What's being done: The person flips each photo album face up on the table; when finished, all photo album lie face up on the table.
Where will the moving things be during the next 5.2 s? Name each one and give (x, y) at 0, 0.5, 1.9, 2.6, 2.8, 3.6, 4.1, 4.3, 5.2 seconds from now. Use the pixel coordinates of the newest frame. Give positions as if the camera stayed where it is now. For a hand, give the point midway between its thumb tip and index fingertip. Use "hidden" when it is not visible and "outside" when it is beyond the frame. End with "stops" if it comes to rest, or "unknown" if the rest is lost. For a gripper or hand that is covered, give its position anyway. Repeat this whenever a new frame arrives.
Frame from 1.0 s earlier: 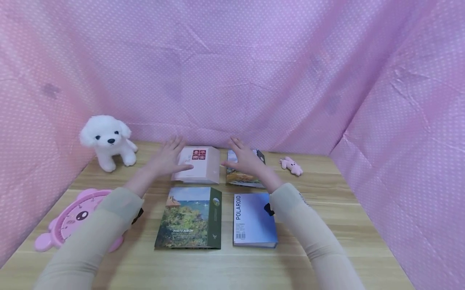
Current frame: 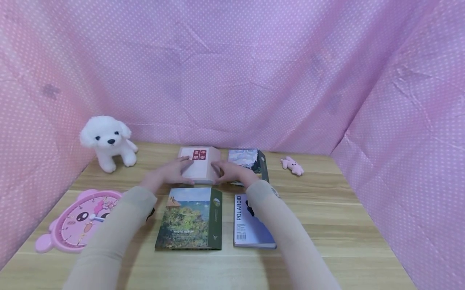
pale pink photo album with red characters: (198, 164) (198, 164) (204, 159) (207, 157) (209, 157) (203, 156) (202, 156) (201, 156) (200, 161)
left hand: (191, 171) (189, 171) (194, 167) (198, 157) (200, 154) (200, 149) (196, 150) (194, 150) (184, 158)
right hand: (209, 173) (209, 173) (212, 163) (211, 158) (211, 157) (204, 158) (205, 164) (204, 164) (206, 174)

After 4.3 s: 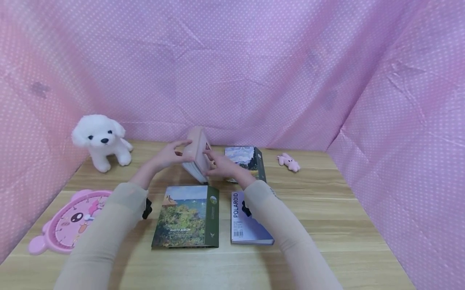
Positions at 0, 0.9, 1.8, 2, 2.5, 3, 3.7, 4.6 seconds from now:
left hand: (189, 148) (180, 156) (178, 164) (177, 165) (179, 165) (200, 160) (225, 169) (228, 173)
right hand: (200, 162) (202, 172) (202, 175) (203, 176) (209, 168) (229, 158) (252, 169) (258, 174)

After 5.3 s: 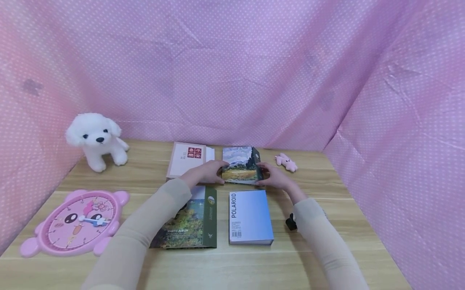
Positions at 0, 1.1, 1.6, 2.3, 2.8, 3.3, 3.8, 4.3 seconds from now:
photo album with wheat field and cypress painting: (242, 164) (243, 162) (247, 161) (252, 158) (253, 155) (250, 156) (244, 157) (242, 158)
left hand: (226, 174) (230, 175) (236, 168) (246, 157) (249, 155) (246, 153) (241, 152) (236, 152)
right hand: (255, 174) (257, 167) (259, 163) (258, 157) (256, 155) (254, 159) (249, 166) (247, 171)

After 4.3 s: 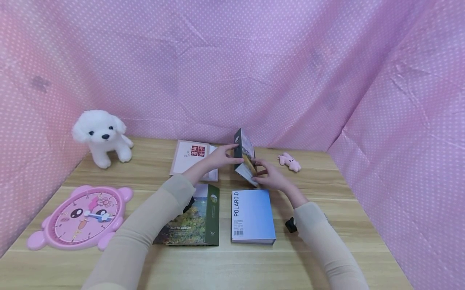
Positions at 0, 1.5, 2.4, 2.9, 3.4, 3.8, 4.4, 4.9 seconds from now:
left hand: (240, 151) (230, 167) (214, 174) (205, 184) (201, 190) stops
right hand: (250, 170) (254, 176) (249, 182) (226, 215) (211, 236) (207, 235) (207, 233) (208, 229)

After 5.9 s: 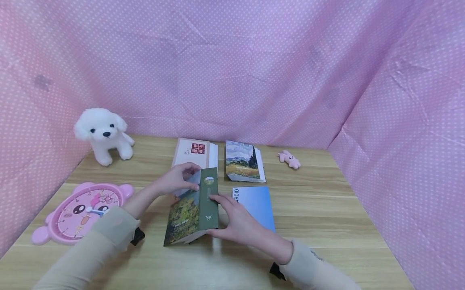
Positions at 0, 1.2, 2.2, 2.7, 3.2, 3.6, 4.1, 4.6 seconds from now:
green photo album with coastal painting: (195, 206) (211, 200) (199, 202) (195, 202) (191, 203) (191, 204) (188, 206) (187, 208)
left hand: (198, 180) (202, 173) (192, 176) (186, 178) (179, 181) (175, 183) (169, 189) (171, 195)
right hand: (205, 215) (207, 212) (202, 211) (199, 219) (194, 222) (196, 225) stops

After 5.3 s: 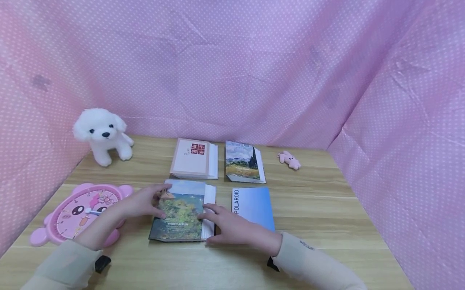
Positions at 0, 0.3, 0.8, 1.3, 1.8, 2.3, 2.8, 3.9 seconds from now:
left hand: (166, 201) (168, 199) (194, 187) (225, 186) (241, 193) (244, 195) (245, 197) (248, 189)
right hand: (197, 232) (207, 225) (231, 212) (256, 209) (268, 217) (268, 220) (266, 221) (262, 211)

